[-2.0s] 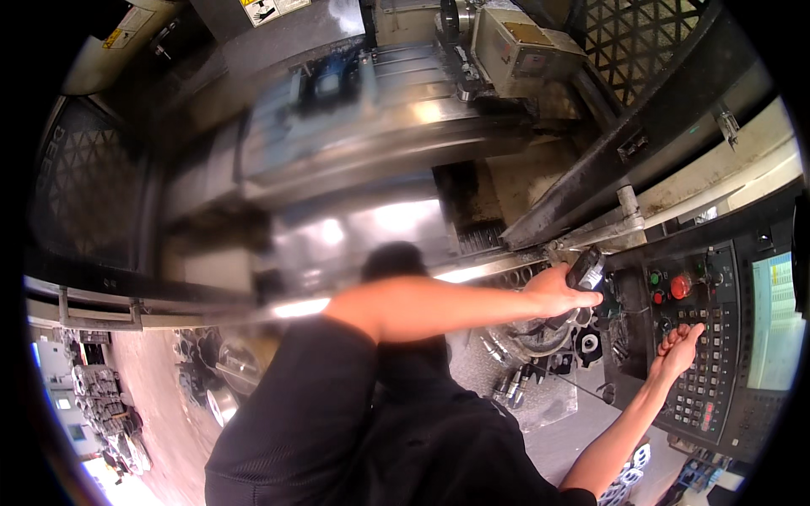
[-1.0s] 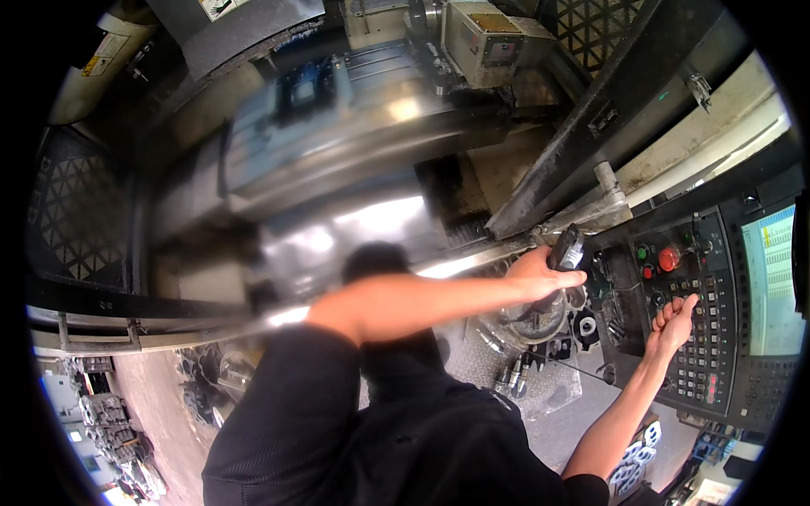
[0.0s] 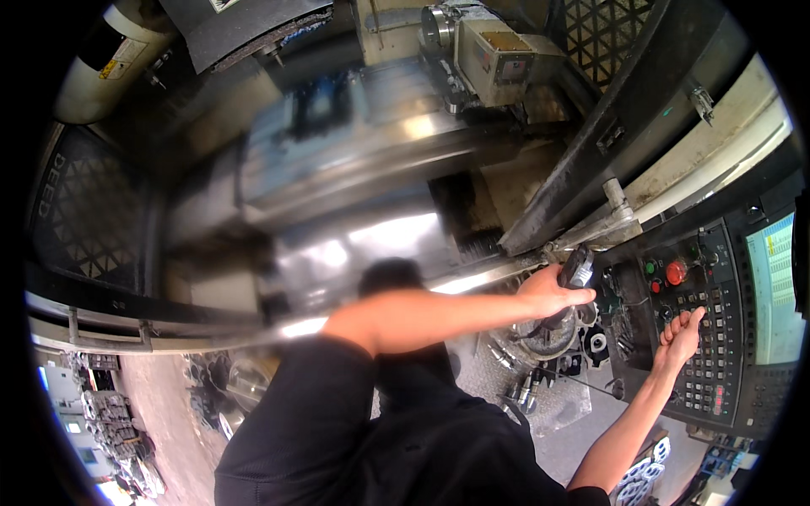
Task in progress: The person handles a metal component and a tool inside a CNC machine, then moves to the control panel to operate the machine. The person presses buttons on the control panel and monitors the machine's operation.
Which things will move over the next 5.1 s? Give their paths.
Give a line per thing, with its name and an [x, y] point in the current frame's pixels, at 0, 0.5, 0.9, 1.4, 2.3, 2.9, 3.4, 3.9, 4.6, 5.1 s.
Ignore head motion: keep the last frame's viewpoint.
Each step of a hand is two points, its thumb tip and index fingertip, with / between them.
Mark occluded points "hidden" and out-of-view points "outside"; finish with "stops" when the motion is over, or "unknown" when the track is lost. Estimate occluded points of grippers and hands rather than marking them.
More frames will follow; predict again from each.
black handheld CNC pendant controller: [576, 269] [580, 273] [576, 289] [585, 322] [590, 376] [647, 412] [639, 399] [646, 398] stops
left hand: [589, 296]/[571, 281] [591, 298]/[568, 282] [576, 286]/[552, 267] [575, 287]/[570, 284] [553, 359]/[561, 334] [573, 310]/[565, 313] [578, 310]/[567, 316] [489, 364]/[507, 344] [512, 339]/[525, 315] [510, 333]/[521, 308]
right hand: [704, 308]/[685, 324] [702, 311]/[684, 329] [700, 303]/[677, 316] [698, 300]/[673, 309] [536, 370]/[559, 352] [621, 388]/[624, 407] [614, 381]/[626, 406] [507, 441]/[502, 447] [660, 315]/[656, 304] [664, 310]/[653, 308]

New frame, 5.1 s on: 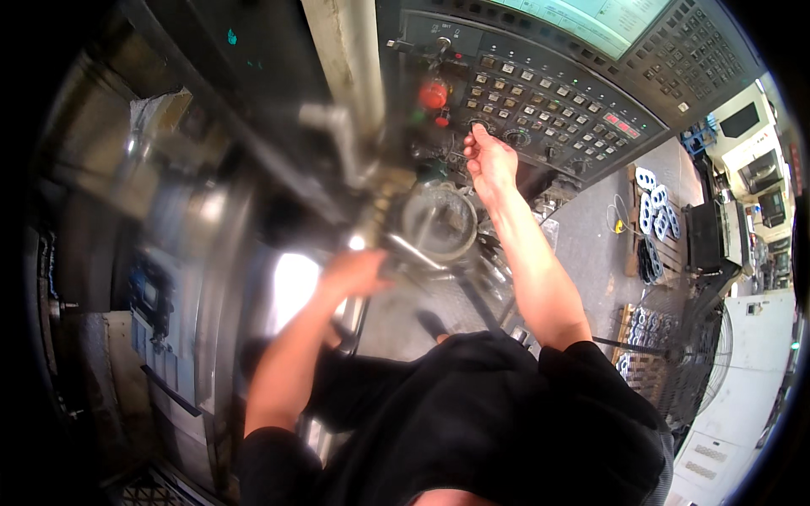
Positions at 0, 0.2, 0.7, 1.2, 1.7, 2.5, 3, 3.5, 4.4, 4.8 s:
right hand: [479, 122]/[470, 132] [486, 133]/[468, 149] [631, 127]/[685, 123] [629, 100]/[656, 89] [631, 87]/[655, 76] [647, 104]/[677, 97] [662, 83]/[685, 75] [680, 97]/[704, 81] [681, 107]/[711, 82] [625, 136]/[655, 109]

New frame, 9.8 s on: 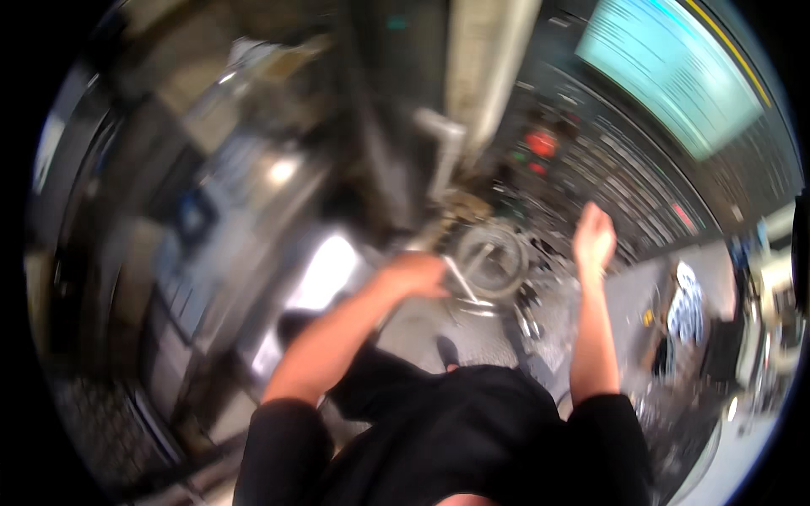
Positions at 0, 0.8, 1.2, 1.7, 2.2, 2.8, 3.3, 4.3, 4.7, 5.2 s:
black feed override dial: [600, 206] [603, 205] [602, 205] [603, 204] [604, 203] [606, 204] [610, 201] [618, 203] stops
left hand: [443, 296]/[437, 275] [456, 289]/[444, 275] [457, 288]/[446, 274] [457, 288]/[445, 275] [455, 288]/[448, 274] [459, 290]/[456, 276] [504, 307]/[502, 291] [502, 293]/[501, 279] stops
right hand: [593, 207]/[589, 218] [601, 199]/[599, 214] [603, 200]/[600, 215] [602, 199]/[600, 214] [602, 199]/[600, 213] [603, 197]/[601, 216] [610, 194]/[609, 215] [616, 196]/[616, 216] [615, 200]/[623, 214] [616, 197]/[624, 210]

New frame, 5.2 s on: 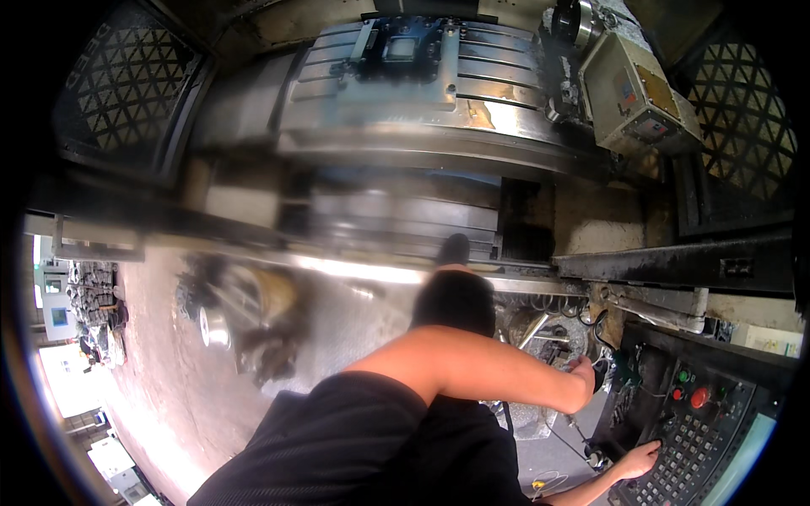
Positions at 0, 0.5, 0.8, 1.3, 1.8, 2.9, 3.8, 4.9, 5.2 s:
left hand: [558, 398]/[565, 387] [557, 399]/[564, 388] [547, 400]/[556, 392] [529, 398]/[549, 379] [530, 394]/[548, 375] [533, 391]/[550, 372] [562, 393]/[569, 382] stops
right hand: [661, 440]/[651, 448] [661, 439]/[651, 448] [651, 444]/[650, 448] [652, 461]/[631, 453] [675, 465]/[652, 460] [639, 454]/[629, 444] [658, 441]/[647, 451] [660, 440]/[648, 450] [662, 440]/[652, 446]

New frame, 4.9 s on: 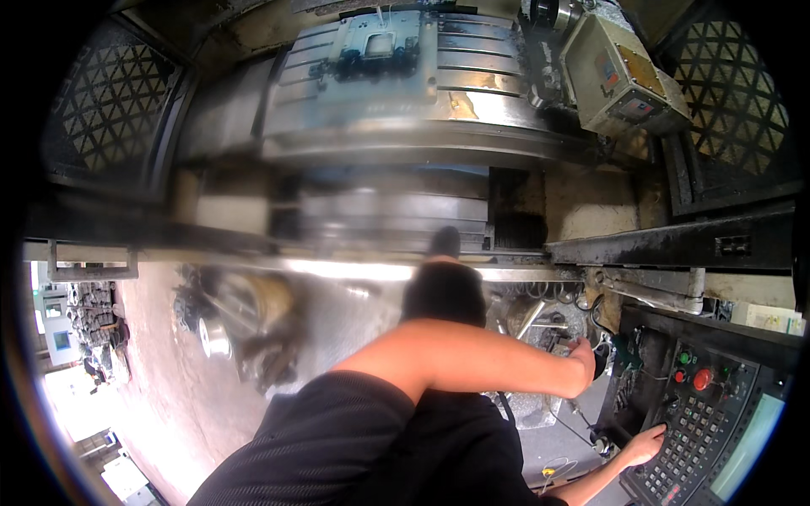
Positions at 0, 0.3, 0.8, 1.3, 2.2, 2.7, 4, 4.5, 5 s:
left hand: [564, 383]/[569, 371] [563, 383]/[568, 371] [563, 384]/[569, 371] [563, 384]/[569, 371] [563, 383]/[569, 370] [550, 382]/[560, 373] [532, 376]/[546, 358] [549, 385]/[553, 378] [562, 385]/[569, 372]
right hand: [665, 423]/[654, 434] [667, 423]/[658, 430] [665, 424]/[653, 435] [665, 424]/[655, 433] [667, 427]/[657, 426] [661, 432]/[653, 440] [659, 388]/[668, 389] [676, 380]/[681, 380] [681, 374]/[685, 376]

